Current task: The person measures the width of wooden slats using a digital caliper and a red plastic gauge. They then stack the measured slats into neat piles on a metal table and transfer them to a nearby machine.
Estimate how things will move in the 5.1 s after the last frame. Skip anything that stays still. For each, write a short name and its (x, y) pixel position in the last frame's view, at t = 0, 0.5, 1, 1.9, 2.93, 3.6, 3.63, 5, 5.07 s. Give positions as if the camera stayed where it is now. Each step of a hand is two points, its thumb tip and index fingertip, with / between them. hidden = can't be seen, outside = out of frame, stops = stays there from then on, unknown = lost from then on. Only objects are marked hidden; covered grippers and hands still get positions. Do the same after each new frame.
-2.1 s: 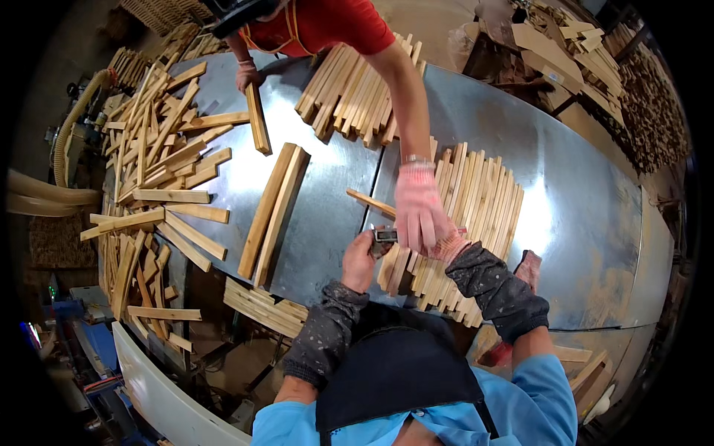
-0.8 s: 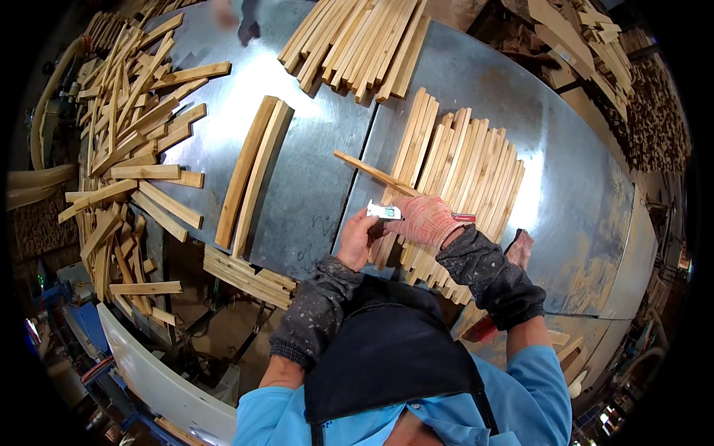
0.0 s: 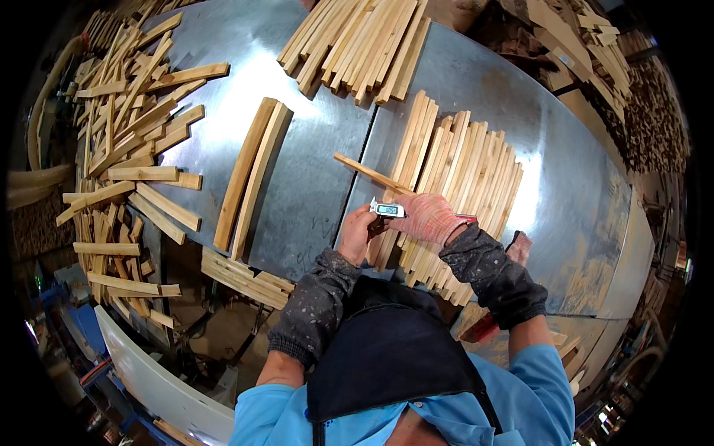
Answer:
digital caliper: (396, 211) (396, 201) (401, 199) (398, 204) (400, 206) (403, 203) (403, 204) (414, 207) (414, 207)
left hand: (374, 213)/(383, 204) (378, 201)/(387, 196) (385, 201)/(389, 193) (394, 209)/(388, 195) (397, 212)/(391, 198) (401, 210)/(394, 197) (401, 210)/(394, 197) (383, 200)/(404, 200) (383, 201)/(403, 201)
right hand: (393, 224)/(407, 212) (390, 213)/(403, 204) (399, 212)/(408, 202) (400, 214)/(402, 201) (404, 216)/(407, 205) (405, 214)/(407, 202) (406, 215)/(408, 202) (407, 222)/(412, 201) (407, 222)/(413, 203)

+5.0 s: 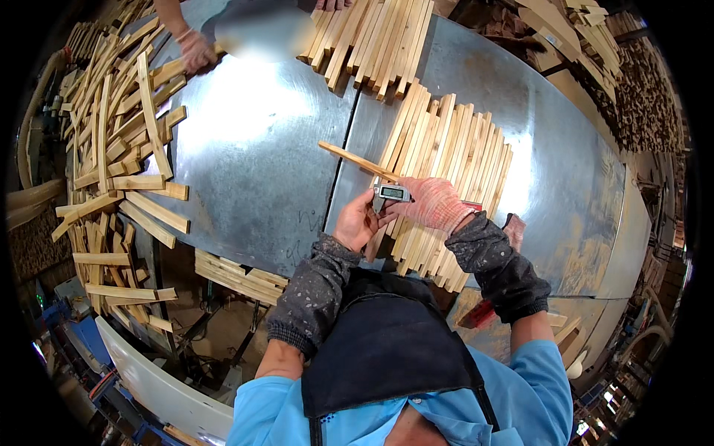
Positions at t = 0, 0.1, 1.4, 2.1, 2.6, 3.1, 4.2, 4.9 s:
digital caliper: (400, 194) (400, 194) (406, 195) (375, 202) (396, 215) (383, 194) (398, 208) (416, 209)
left hand: (369, 189)/(390, 187) (369, 190)/(389, 188) (364, 193)/(367, 201) (370, 205)/(376, 204) (385, 215)/(384, 213) (383, 205)/(383, 192) (355, 199)/(371, 204) (361, 202)/(375, 215)
right hand: (394, 210)/(399, 189) (394, 210)/(399, 190) (405, 206)/(410, 191) (381, 192)/(374, 183) (394, 199)/(384, 188) (385, 187)/(383, 171) (394, 232)/(404, 182) (406, 223)/(417, 185)

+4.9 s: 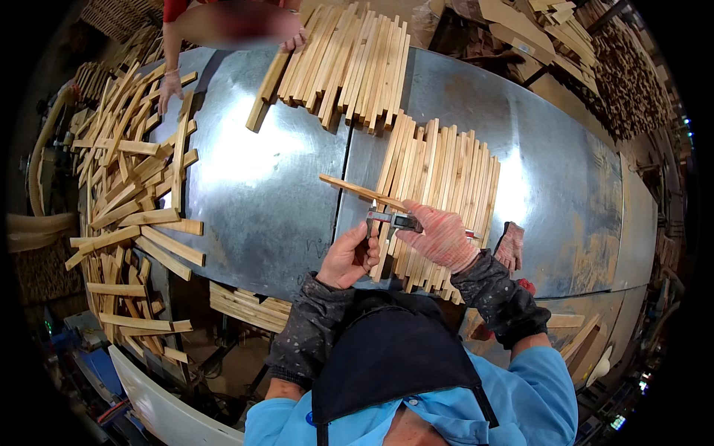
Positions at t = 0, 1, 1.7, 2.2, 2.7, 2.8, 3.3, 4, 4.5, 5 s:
digital caliper: (408, 223) (395, 232) (386, 234) (388, 230) (391, 227) (391, 227) (398, 215) (394, 218) stops
left hand: (358, 222)/(372, 232) (361, 246)/(381, 250) (345, 234)/(367, 251) (349, 231)/(370, 242) (368, 230)/(380, 227) (372, 231)/(381, 227) (381, 221)/(389, 216) (377, 222)/(387, 218) (377, 225)/(386, 220) (376, 229)/(380, 227)
right hand: (401, 237)/(407, 202) (394, 244)/(391, 212) (389, 249)/(389, 220) (389, 243)/(391, 224) (392, 238)/(402, 229) (391, 238)/(403, 227) (393, 228)/(405, 216) (389, 230)/(400, 215) (391, 232)/(401, 217) (395, 231)/(405, 223)

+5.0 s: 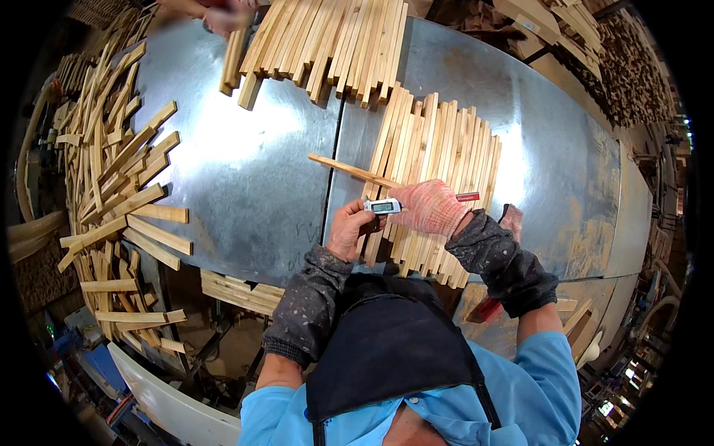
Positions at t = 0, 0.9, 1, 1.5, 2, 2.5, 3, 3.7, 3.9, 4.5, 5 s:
left hand: (371, 213)/(375, 211) (371, 215)/(378, 212) (371, 215)/(377, 212) (370, 215)/(376, 212) (371, 215)/(376, 212) (382, 215)/(373, 199) (381, 217)/(372, 198) (382, 217)/(371, 198) (376, 212)/(373, 202) (372, 208)/(374, 204) (355, 199)/(374, 204)

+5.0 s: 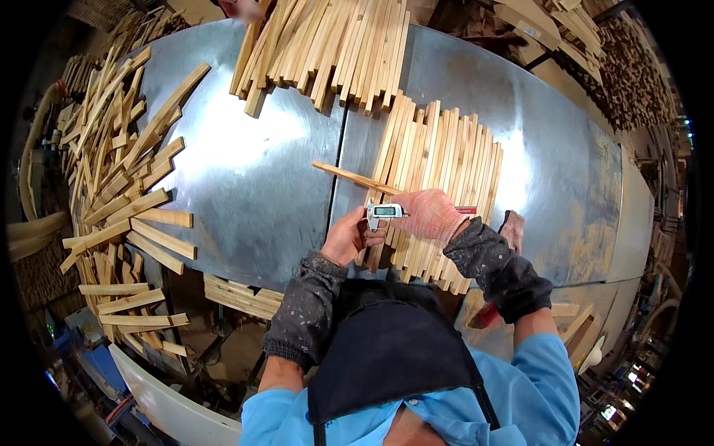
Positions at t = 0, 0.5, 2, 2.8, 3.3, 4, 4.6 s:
digital caliper: (394, 211) (395, 206) (407, 178) (394, 181) (394, 176) (385, 182) (376, 182)
wooden slat: (394, 191) (394, 191) (318, 248) (335, 279) (339, 277) (336, 273) (329, 276)
left hand: (359, 206)/(377, 210) (362, 205)/(378, 208) (339, 193)/(341, 200) (358, 219)/(361, 218) (362, 223)/(363, 219) (354, 220)/(358, 215) (346, 220)/(350, 213)
right hand: (392, 222)/(399, 211) (392, 220)/(399, 205) (404, 190)/(419, 168) (393, 195)/(401, 157) (401, 190)/(396, 149) (384, 201)/(387, 156) (376, 203)/(386, 173)

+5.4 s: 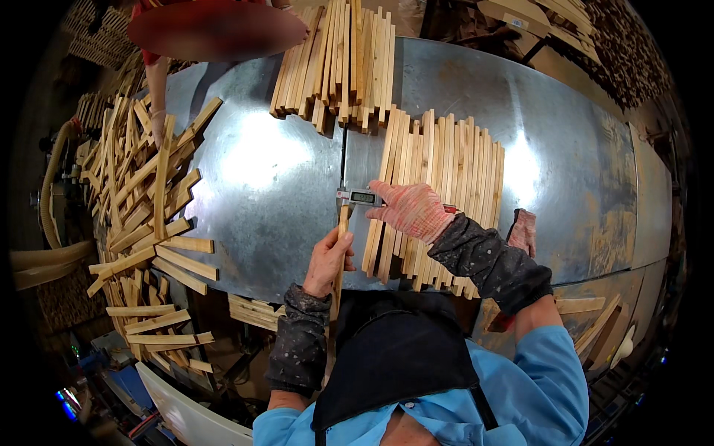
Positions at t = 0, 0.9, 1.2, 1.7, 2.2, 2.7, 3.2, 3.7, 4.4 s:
left hand: (348, 233)/(353, 239) (352, 238)/(355, 228) (354, 232)/(353, 224) (355, 222)/(359, 227) (356, 223)/(358, 229) (359, 223)/(358, 221) (360, 217)/(362, 224) stops
right hand: (373, 218)/(379, 186) (379, 215)/(385, 185) (385, 204)/(390, 177) (380, 207)/(387, 177) (380, 207)/(387, 179) (382, 206)/(389, 181) (385, 206)/(393, 185) (382, 207)/(396, 188) (380, 210)/(390, 186)

